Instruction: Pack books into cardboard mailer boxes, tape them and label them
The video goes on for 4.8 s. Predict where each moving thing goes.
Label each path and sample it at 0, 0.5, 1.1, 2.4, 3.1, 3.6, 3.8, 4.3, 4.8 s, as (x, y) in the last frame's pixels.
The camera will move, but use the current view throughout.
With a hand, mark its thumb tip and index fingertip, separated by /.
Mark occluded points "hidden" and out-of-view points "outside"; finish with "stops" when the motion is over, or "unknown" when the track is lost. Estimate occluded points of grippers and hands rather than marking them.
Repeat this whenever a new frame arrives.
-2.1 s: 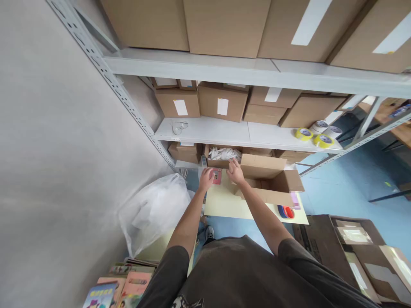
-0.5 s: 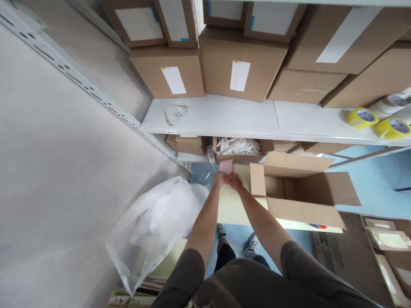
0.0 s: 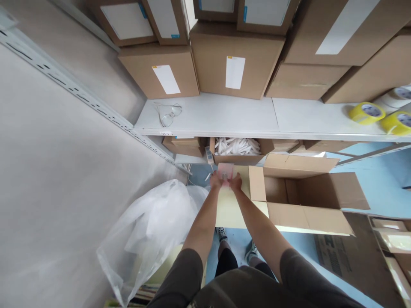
pink book in clear wrap: (225, 175) (222, 178) (246, 167) (306, 193) (306, 193) (306, 193) (306, 193) hidden hidden
cardboard mailer box: (301, 193) (301, 193) (301, 193) (296, 185) (295, 185) (297, 182) (294, 182) (284, 184) (283, 185)
left hand: (224, 180)/(218, 172) (217, 178)/(215, 174) (232, 166)/(232, 155) (265, 182)/(261, 173) (264, 210)/(270, 188) (279, 208)/(270, 187) (278, 202)/(269, 186) (259, 188)/(252, 183) (270, 171)/(267, 147)
right hand: (227, 179)/(234, 172) (226, 177)/(228, 179) (257, 172)/(261, 166) (321, 181)/(317, 169) (359, 189)/(361, 182) (358, 188)/(346, 178) (345, 190)/(331, 180) (328, 196)/(324, 190) (317, 196)/(315, 182)

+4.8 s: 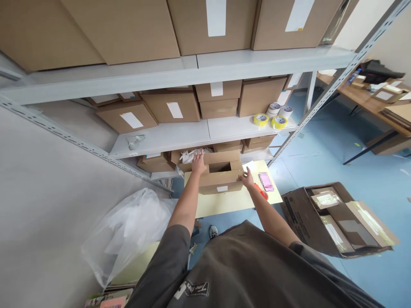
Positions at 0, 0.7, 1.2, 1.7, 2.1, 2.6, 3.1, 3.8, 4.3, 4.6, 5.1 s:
cardboard mailer box: (220, 174) (214, 175) (215, 175) (216, 180) (219, 181) stops
orange and blue tape dispenser: (261, 192) (261, 192) (259, 190) (258, 190) (257, 179) (223, 176) (224, 178) (225, 176) (231, 174) (231, 175) (232, 170)
left hand: (208, 166)/(203, 151) (203, 170)/(193, 168) (202, 171)/(197, 171) (202, 175)/(196, 175) (204, 177)/(197, 175) (205, 177)/(197, 176) (215, 173)/(217, 177) (214, 174)/(215, 175) (202, 172)/(203, 174) (197, 172)/(198, 174) (197, 169)/(199, 171)
right hand: (239, 175)/(240, 167) (244, 175)/(248, 169) (263, 191)/(265, 186) (254, 196)/(255, 194) (255, 185)/(255, 184) (221, 177)/(229, 178) (224, 178)/(231, 179) (226, 178)/(231, 178) (230, 174)/(235, 175) (230, 175)/(235, 175) (232, 170)/(238, 172)

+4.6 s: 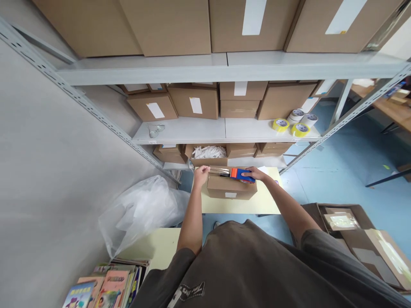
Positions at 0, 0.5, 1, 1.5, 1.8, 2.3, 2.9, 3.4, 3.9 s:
left hand: (208, 168)/(209, 170) (209, 164)/(210, 167) (210, 167)/(211, 170) (207, 169)/(209, 173) (206, 170)/(208, 173) (206, 169)/(208, 172) (200, 170)/(202, 172) unknown
right hand: (241, 176)/(246, 177) (244, 171)/(250, 174) (241, 172)/(248, 174) (238, 173)/(246, 174) (237, 173)/(246, 174) (237, 173)/(245, 174) (233, 172)/(242, 173) stops

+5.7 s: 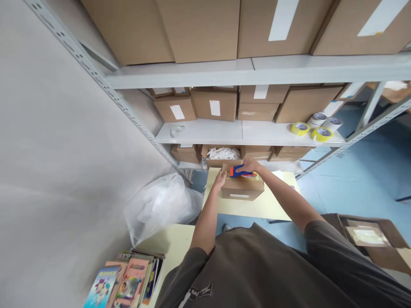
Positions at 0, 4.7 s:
cardboard mailer box: (241, 182) (257, 177)
orange and blue tape dispenser: (242, 172) (286, 194)
left hand: (227, 168)/(225, 166) (242, 164)/(242, 168)
right hand: (235, 171)/(243, 170) (282, 195)/(286, 194)

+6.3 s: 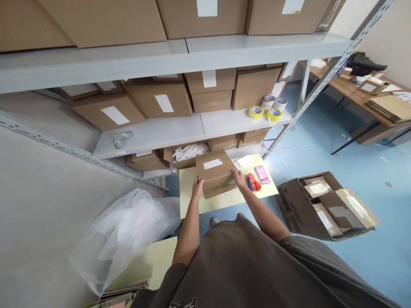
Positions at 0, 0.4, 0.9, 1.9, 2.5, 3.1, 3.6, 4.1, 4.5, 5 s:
white shipping label: (237, 163) (237, 163) (237, 163) (238, 161) (233, 157) (235, 156) (233, 156) (228, 157) (228, 157) (221, 152)
left hand: (202, 180)/(201, 173) (204, 187)/(199, 183) (231, 166)/(232, 161) (234, 162)/(233, 163) (231, 155)/(230, 156) (235, 153)/(231, 155) (233, 151)/(229, 154) (228, 157)/(224, 157) (228, 157)/(225, 160) (220, 155)/(219, 157)
right hand: (235, 169)/(234, 172) (230, 184)/(229, 183) (243, 166)/(243, 162) (248, 165)/(245, 158) (243, 155)/(243, 157) (244, 151)/(245, 154) (245, 151)/(244, 153) (248, 158)/(241, 153) (238, 159)/(236, 161) (230, 160)/(230, 165)

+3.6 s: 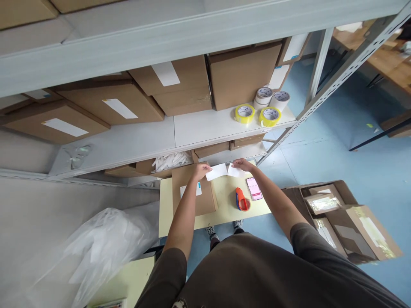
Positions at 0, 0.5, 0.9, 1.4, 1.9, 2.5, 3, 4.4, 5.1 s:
white shipping label: (216, 172) (210, 173) (204, 179) (182, 187) (170, 196) (177, 202) (189, 219) (211, 212) (217, 204)
left hand: (215, 168)/(212, 170) (208, 175)/(206, 173) (204, 181)/(203, 182) (181, 192)/(184, 190) (171, 203)/(175, 197) (180, 208)/(182, 197) (194, 227)/(194, 219) (207, 216)/(206, 215) (210, 217)/(209, 216)
right hand: (231, 167)/(232, 167) (237, 170)/(230, 164) (219, 181)/(217, 181) (194, 201)/(197, 202) (185, 213)/(188, 211) (189, 217)/(194, 216) (188, 227)/(194, 222) (206, 224)/(211, 224) (214, 219)/(216, 211)

